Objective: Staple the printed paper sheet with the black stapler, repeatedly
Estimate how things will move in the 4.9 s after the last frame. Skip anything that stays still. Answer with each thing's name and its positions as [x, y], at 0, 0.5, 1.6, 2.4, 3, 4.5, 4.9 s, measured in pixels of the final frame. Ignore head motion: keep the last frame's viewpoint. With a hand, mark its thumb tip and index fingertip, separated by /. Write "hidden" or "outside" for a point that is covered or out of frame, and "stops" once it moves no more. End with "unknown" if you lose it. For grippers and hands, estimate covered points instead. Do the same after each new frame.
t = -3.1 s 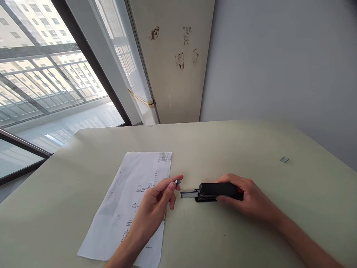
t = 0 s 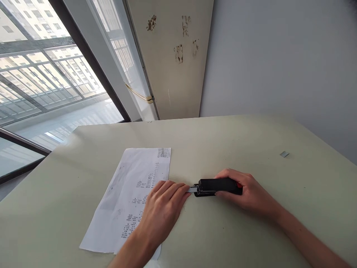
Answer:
black stapler with orange button: [219, 187] [220, 188] [214, 201] [220, 184] [221, 183] [208, 182] [207, 186]
printed paper sheet: [132, 198] [132, 198] [132, 198] [147, 230] [164, 236] [180, 245] [177, 250]
left hand: [189, 194]/[192, 189] [182, 197]/[186, 194] [188, 207]/[184, 190] [159, 163]/[150, 168] [171, 170]/[164, 178] [183, 175]/[179, 185] [183, 176]/[179, 186]
right hand: [216, 191]/[216, 187] [217, 192]/[216, 186] [211, 206]/[209, 197] [215, 187]/[215, 179] [216, 186]/[215, 178] [192, 163]/[191, 160] [190, 166]/[191, 163]

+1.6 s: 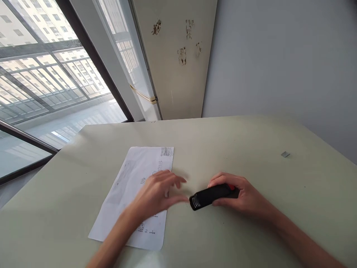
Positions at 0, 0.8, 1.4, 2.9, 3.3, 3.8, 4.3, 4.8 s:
black stapler with orange button: [214, 196] [220, 180] [221, 180] [209, 179] [208, 182] [209, 184] [232, 180] [208, 182]
printed paper sheet: [138, 192] [150, 222] [167, 227] [182, 235] [179, 240] [180, 241] [181, 240] [180, 247]
left hand: [190, 201]/[186, 186] [162, 161]/[154, 165] [174, 167]/[167, 174] [185, 172]/[182, 182] [185, 173]/[182, 182] [186, 173]/[182, 182] [185, 173]/[181, 182] [183, 176]/[181, 182]
right hand: [212, 201]/[210, 192] [216, 183]/[216, 176] [216, 182]/[216, 175] [194, 160]/[193, 158] [192, 163]/[192, 161] [194, 164]/[193, 162] [194, 168]/[192, 158] [200, 166]/[193, 166]

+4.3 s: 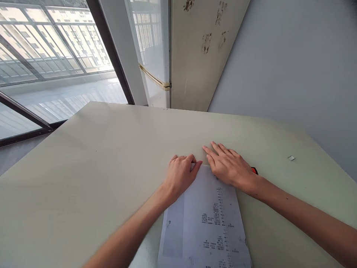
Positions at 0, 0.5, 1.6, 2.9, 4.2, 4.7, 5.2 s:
black stapler with orange button: [245, 172] [225, 171] [225, 151] [193, 147] [188, 163] [190, 168] [187, 176]
printed paper sheet: [202, 218] [200, 221] [187, 203] [262, 199] [259, 178] stops
left hand: [200, 161]/[195, 169] [199, 163]/[195, 169] [189, 155]/[178, 165] [195, 148]/[193, 141] [126, 134]/[129, 137] [144, 137]/[156, 143] [159, 149]/[169, 149]
right hand: [208, 157]/[204, 148] [219, 155]/[208, 155] [235, 156]/[235, 149] [245, 187]/[248, 166] [198, 178]/[202, 154] [196, 170]/[196, 168] [198, 170]/[191, 179]

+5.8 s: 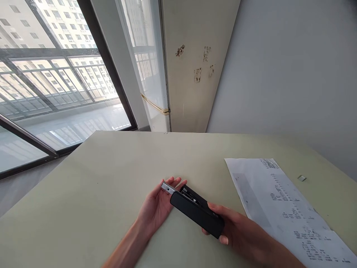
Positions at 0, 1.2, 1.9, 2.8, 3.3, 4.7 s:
black stapler with orange button: [197, 212] [190, 182] [164, 157] [163, 153] stops
long staple strip: hidden [155, 195] hidden [185, 204] [312, 187] [318, 194]
left hand: [167, 181]/[170, 179] [169, 184]/[163, 168] [161, 184]/[164, 182] [167, 180]/[186, 183] [172, 180]/[184, 184] [177, 184]/[184, 188]
right hand: [204, 203]/[199, 214] [196, 187]/[194, 179] [170, 160]/[166, 154] [186, 204]/[183, 201] [310, 188]/[311, 190] [264, 190]/[262, 196]

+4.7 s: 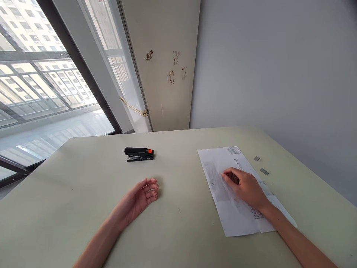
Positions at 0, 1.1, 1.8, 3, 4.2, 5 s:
printed paper sheet: [237, 186] [237, 186] [237, 186] [237, 186] [191, 194] [141, 198]
short staple strip: [257, 159] [257, 159] [257, 159] [235, 162] hidden [150, 194]
left hand: [149, 180]/[155, 183] [147, 180]/[154, 183] [146, 180]/[154, 184] [147, 179]/[154, 182] [162, 193]/[170, 197] [127, 208]/[135, 190]
right hand: [224, 175]/[224, 181] [221, 177]/[222, 181] [221, 177]/[222, 181] [236, 168]/[236, 160] [210, 191]/[201, 179] [212, 186]/[205, 180]

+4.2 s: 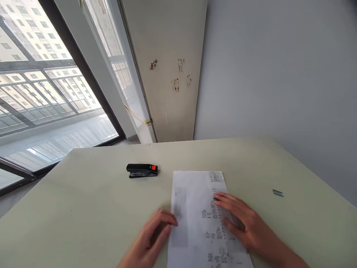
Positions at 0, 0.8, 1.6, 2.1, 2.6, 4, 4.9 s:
black stapler with orange button: [142, 170] [142, 170] [142, 170] [142, 170] [142, 170] [142, 170] [201, 206]
printed paper sheet: [202, 222] [146, 230] [141, 231] stops
left hand: [170, 227]/[178, 230] [130, 244]/[139, 220] [112, 195]/[116, 197] [117, 198]/[121, 200] [117, 198]/[122, 200] [136, 176]/[133, 163] [201, 212]/[198, 201]
right hand: [224, 221]/[213, 204] [227, 216]/[217, 207] [235, 211]/[236, 220] [236, 210]/[237, 221] [235, 209]/[236, 220] [233, 208]/[233, 220] [232, 204]/[228, 210]

